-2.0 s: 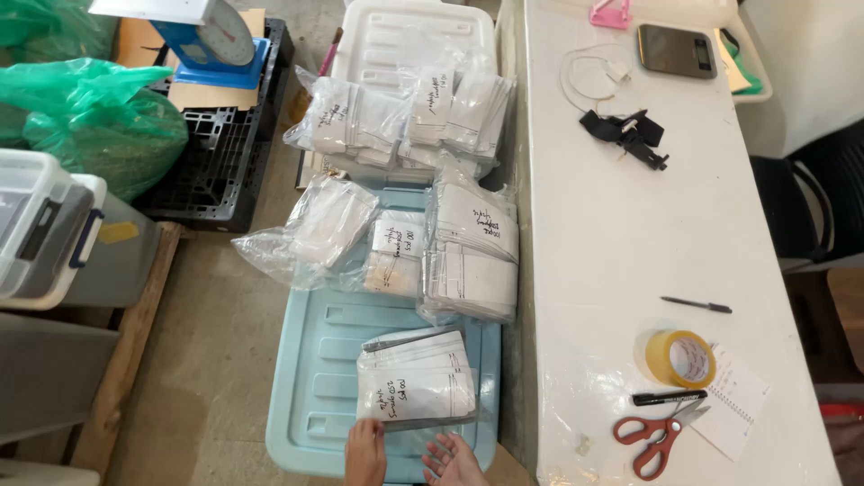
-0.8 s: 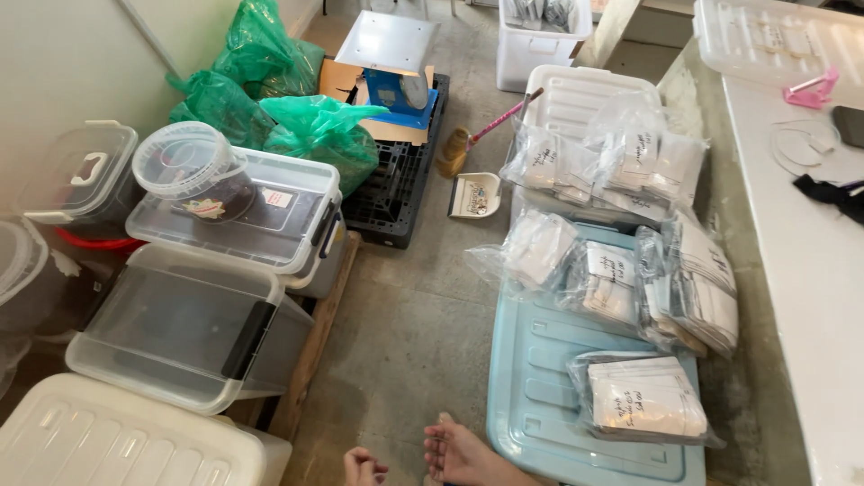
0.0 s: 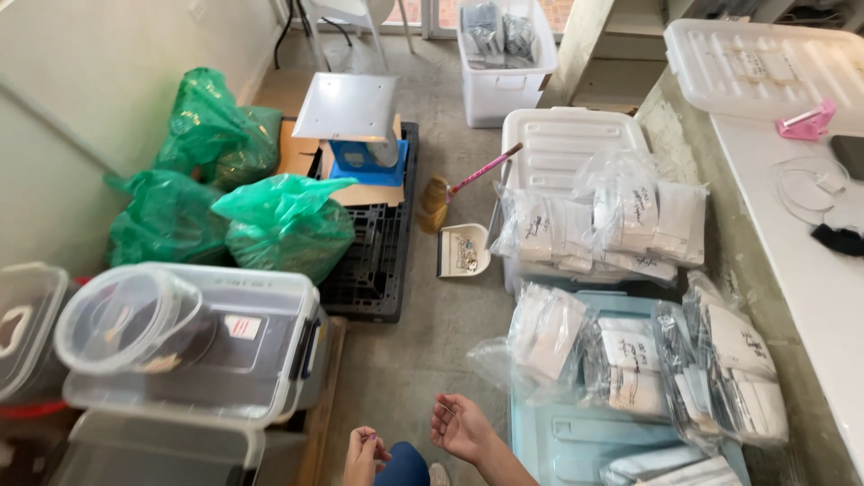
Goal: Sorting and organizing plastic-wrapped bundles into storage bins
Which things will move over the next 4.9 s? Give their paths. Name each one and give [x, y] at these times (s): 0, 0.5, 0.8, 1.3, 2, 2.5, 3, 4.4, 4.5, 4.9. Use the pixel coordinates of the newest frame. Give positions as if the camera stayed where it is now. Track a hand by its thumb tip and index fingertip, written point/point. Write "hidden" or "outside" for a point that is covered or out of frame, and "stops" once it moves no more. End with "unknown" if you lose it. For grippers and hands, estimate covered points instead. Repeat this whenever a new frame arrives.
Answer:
left hand: [371, 436]/[376, 436] [405, 273]/[406, 281] [418, 218]/[421, 223] [434, 181]/[434, 184] [402, 102]/[393, 105] [416, 102]/[410, 108] [411, 86]/[409, 89] [480, 32]/[481, 35] [481, 38]/[481, 40] [482, 56]/[501, 36]
right hand: [444, 399]/[439, 397] [487, 291]/[485, 289] [489, 254]/[486, 253] [483, 163]/[478, 160] [436, 10]/[453, 5] [442, 19]/[457, 18] [447, 11]/[459, 7] [504, 30]/[501, 34] [497, 35]/[496, 39] [495, 61]/[500, 61]

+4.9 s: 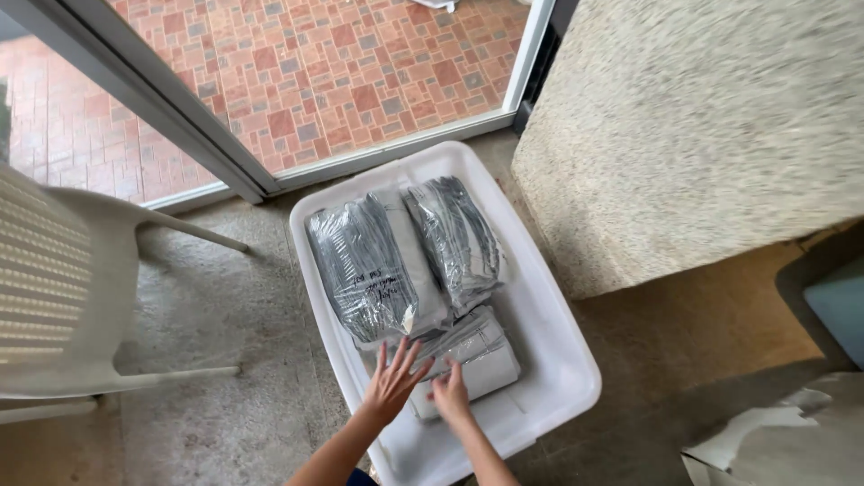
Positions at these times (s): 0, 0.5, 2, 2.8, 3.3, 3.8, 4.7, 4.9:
left hand: [401, 389]/[435, 357] [386, 339]/[417, 322] [387, 330]/[390, 322] [386, 337]/[401, 329] [384, 334]/[398, 328] [372, 331]/[400, 331] [441, 352]/[437, 334] [455, 317]/[472, 311]
right hand: [436, 379]/[442, 359] [410, 332]/[424, 320] [438, 301]/[441, 288] [424, 304]/[418, 304] [421, 326]/[425, 327] [420, 386]/[423, 351] [450, 430]/[444, 383] [451, 429]/[449, 387]

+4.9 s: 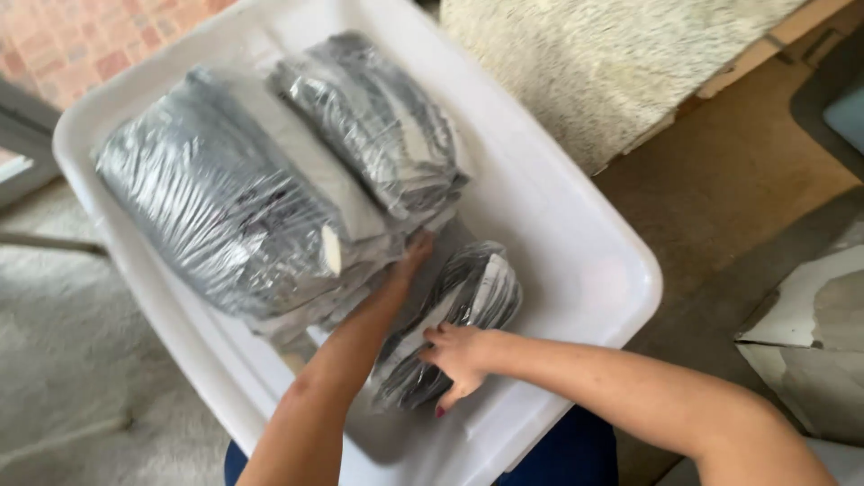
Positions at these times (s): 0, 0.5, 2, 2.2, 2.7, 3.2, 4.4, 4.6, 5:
light grey plastic-wrapped bundle of pouches: [450, 324] [451, 320] [416, 312] [413, 315] [406, 314] [406, 314] [424, 305] [428, 305] [433, 315]
left hand: [414, 260]/[435, 246] [384, 259]/[422, 239] [378, 262]/[376, 198] [309, 164]/[280, 99] [301, 180]/[284, 145] [299, 185]/[283, 151] [445, 291]/[429, 262] [432, 300]/[393, 259] [440, 308]/[396, 270]
right hand: [441, 413]/[425, 352] [437, 409]/[422, 350] [451, 298]/[453, 271] [453, 306]/[452, 278] [348, 169]/[346, 106] [319, 153]/[342, 107] [516, 313]/[529, 311] [523, 296]/[531, 304] [523, 294]/[537, 307]

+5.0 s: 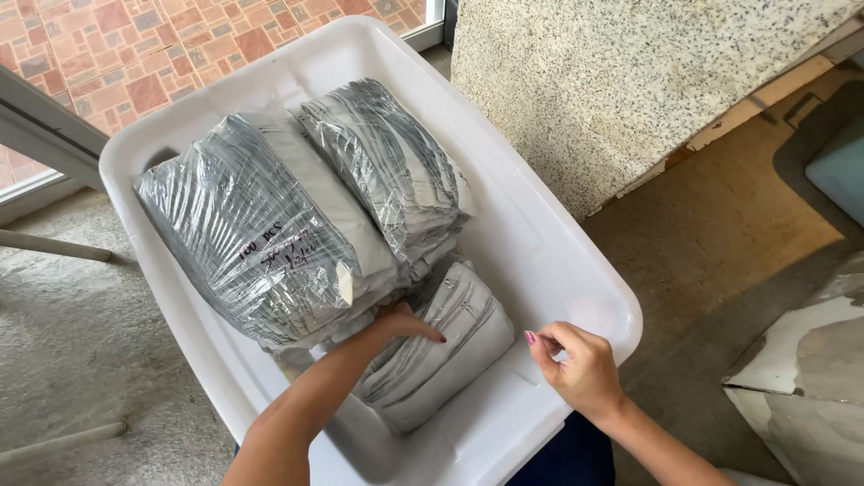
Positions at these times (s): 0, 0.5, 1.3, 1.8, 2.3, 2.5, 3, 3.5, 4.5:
light grey plastic-wrapped bundle of pouches: [439, 348] [444, 351] [463, 346] [357, 193] [349, 132] [353, 122] [360, 138] [359, 108] [371, 118]
left hand: [446, 342]/[405, 301] [458, 369]/[424, 333] [445, 374]/[429, 325] [343, 168]/[330, 178] [317, 119]/[309, 140] [328, 130]/[313, 150] [353, 70]/[343, 45] [358, 77]/[334, 44] [367, 117]/[351, 91]
right hand: [530, 335]/[542, 348] [481, 292]/[490, 271] [454, 310]/[453, 314] [369, 145]/[393, 80] [435, 216]/[372, 145] [430, 220]/[377, 153] [357, 113]/[377, 72] [366, 115]/[381, 80] [373, 144]/[392, 113]

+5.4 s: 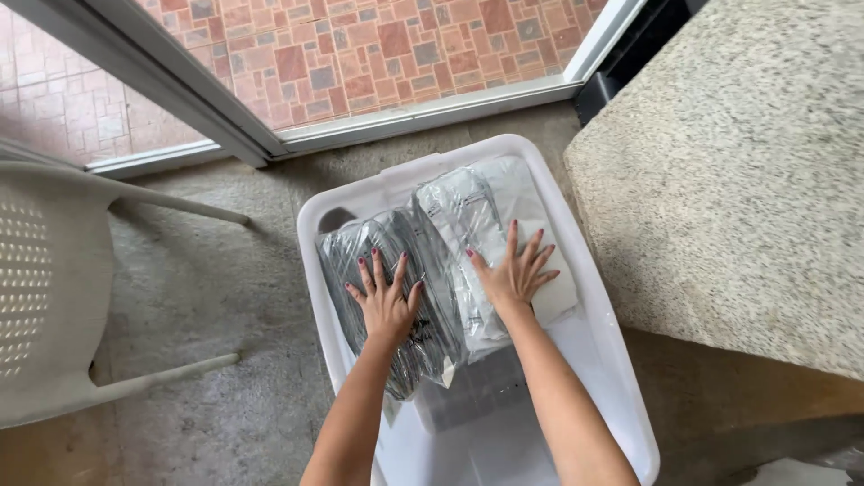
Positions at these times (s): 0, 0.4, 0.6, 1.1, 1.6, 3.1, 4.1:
light grey plastic-wrapped bundle of pouches: [495, 254] [498, 240] [506, 233] [510, 236] [506, 243] [541, 320] [541, 320]
left hand: [421, 284]/[404, 254] [425, 267]/[412, 239] [492, 230]/[488, 199] [489, 233]/[485, 201] [477, 348]/[480, 325] outside outside
right hand: [472, 255]/[515, 224] [471, 259]/[506, 226] [477, 265]/[507, 231] [477, 259]/[504, 228] [487, 296]/[507, 262] outside outside

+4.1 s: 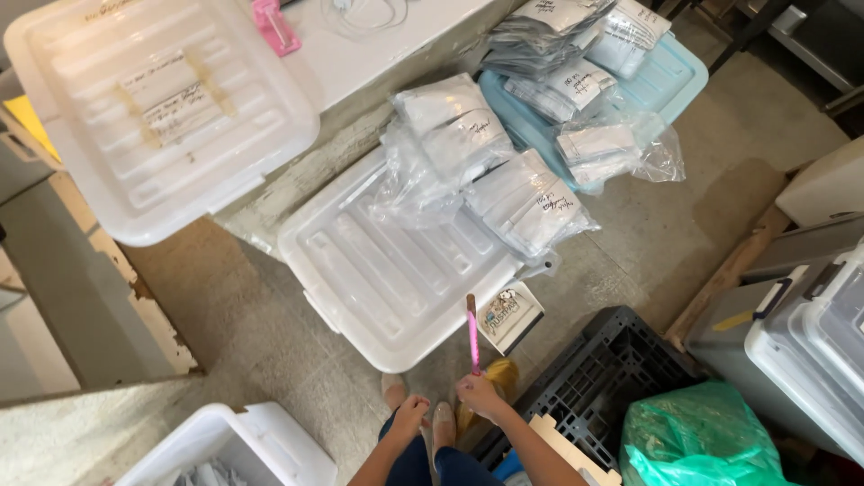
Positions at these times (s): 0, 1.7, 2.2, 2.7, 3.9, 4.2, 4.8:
right hand: [459, 387]/[455, 388] [558, 242]/[571, 256] [552, 235]/[571, 242] [457, 240]/[460, 227] [312, 479]/[286, 432] [394, 450]/[392, 402] [491, 408]/[490, 377]

